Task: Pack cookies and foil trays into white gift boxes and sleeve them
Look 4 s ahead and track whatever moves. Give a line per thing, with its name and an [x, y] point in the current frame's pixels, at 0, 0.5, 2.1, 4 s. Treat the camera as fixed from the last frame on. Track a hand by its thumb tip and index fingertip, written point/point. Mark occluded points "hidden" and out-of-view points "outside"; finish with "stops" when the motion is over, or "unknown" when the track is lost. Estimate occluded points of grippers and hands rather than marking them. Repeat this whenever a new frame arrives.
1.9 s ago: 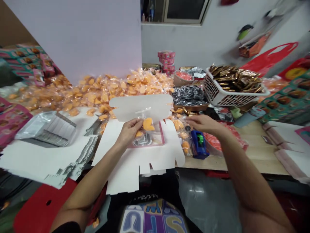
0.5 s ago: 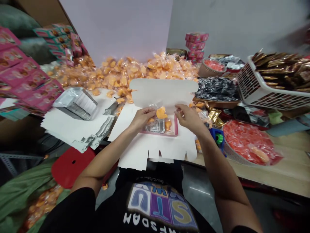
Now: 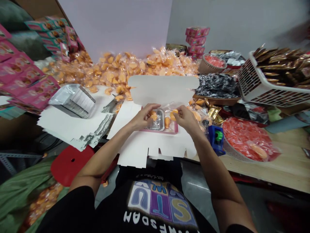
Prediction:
wrapped orange cookie: [174, 115] [173, 115] [167, 121] [167, 121]
left hand: [154, 120]/[161, 107] [152, 113]/[155, 112] [149, 118]/[153, 117] [156, 125]/[156, 125]

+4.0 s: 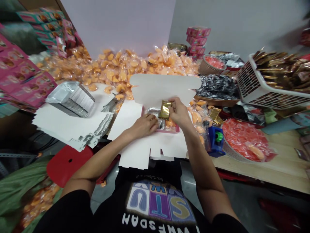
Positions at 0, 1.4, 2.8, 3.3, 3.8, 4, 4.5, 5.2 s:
pink gift box with white interior: [162, 110] [162, 110] [162, 112] [158, 126] [160, 114] stops
gold foil packet: [165, 110] [152, 123] [151, 124] hidden hidden hidden hidden hidden
left hand: [157, 126]/[157, 126] [145, 115]/[147, 116] [142, 102]/[142, 102] [140, 137]/[149, 117] [149, 113]/[144, 108] [151, 111]/[146, 106] stops
right hand: [169, 110]/[165, 102] [157, 113]/[152, 109] [183, 102]/[182, 96] [172, 138]/[170, 118] [186, 107]/[183, 101] [188, 104]/[187, 108] [186, 108]/[187, 113] [180, 118]/[177, 109]

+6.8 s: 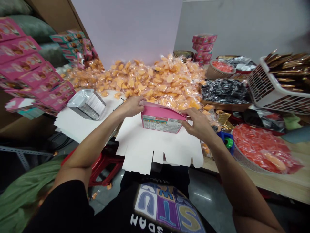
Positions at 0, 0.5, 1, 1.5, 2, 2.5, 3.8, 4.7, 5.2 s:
pink gift box with white interior: [163, 117] [162, 118] [165, 119] [174, 123] [175, 124] [177, 125] [176, 122] [179, 125] [176, 126]
left hand: [141, 109]/[146, 104] [147, 110]/[148, 106] [155, 112]/[159, 109] [178, 126]/[182, 121] [185, 126]/[185, 121] [183, 127]/[187, 122] [190, 125]/[186, 122] [180, 128]/[183, 122] [161, 126]/[162, 126]
right hand: [180, 120]/[178, 113] [179, 120]/[178, 114] [180, 119]/[173, 114] [237, 147]/[233, 148] [229, 151]/[235, 157] [231, 158]/[239, 168] [198, 136]/[204, 124] [230, 156]/[235, 165] [168, 129]/[173, 114]

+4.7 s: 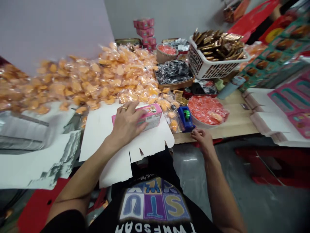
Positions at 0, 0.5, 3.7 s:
left hand: [142, 120]/[142, 114] [123, 125]/[124, 125] unknown
right hand: [189, 127]/[194, 132] [127, 127]/[130, 109] [123, 149]/[114, 142]

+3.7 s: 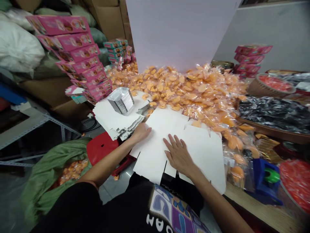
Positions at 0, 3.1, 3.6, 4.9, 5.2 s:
white and pink foldable box blank: [177, 146] [190, 130] [191, 133] [217, 110] [189, 130]
right hand: [166, 151]/[162, 139] [194, 137]/[192, 134] [184, 164]/[176, 154] [212, 135]/[212, 112] [191, 144]/[195, 152]

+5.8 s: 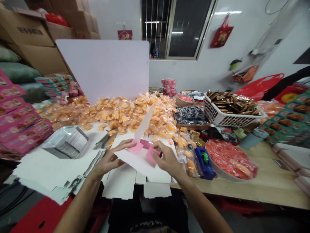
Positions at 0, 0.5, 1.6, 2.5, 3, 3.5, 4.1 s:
small gray sachet: hidden hidden hidden hidden [183, 144] [145, 150] [120, 148]
wrapped wooden stick: hidden hidden hidden hidden hidden [186, 152] [198, 146]
left hand: [130, 159]/[132, 148] [129, 147]/[123, 149] [133, 159]/[128, 160] [176, 170]/[177, 170] [180, 145]/[186, 139] [144, 147]/[146, 146] [119, 146]/[118, 144]
right hand: [151, 153]/[150, 152] [129, 181]/[122, 159] [160, 150]/[159, 133] [193, 172]/[191, 171] [181, 169]/[182, 162] [196, 158]/[193, 157] [214, 142]/[200, 135]

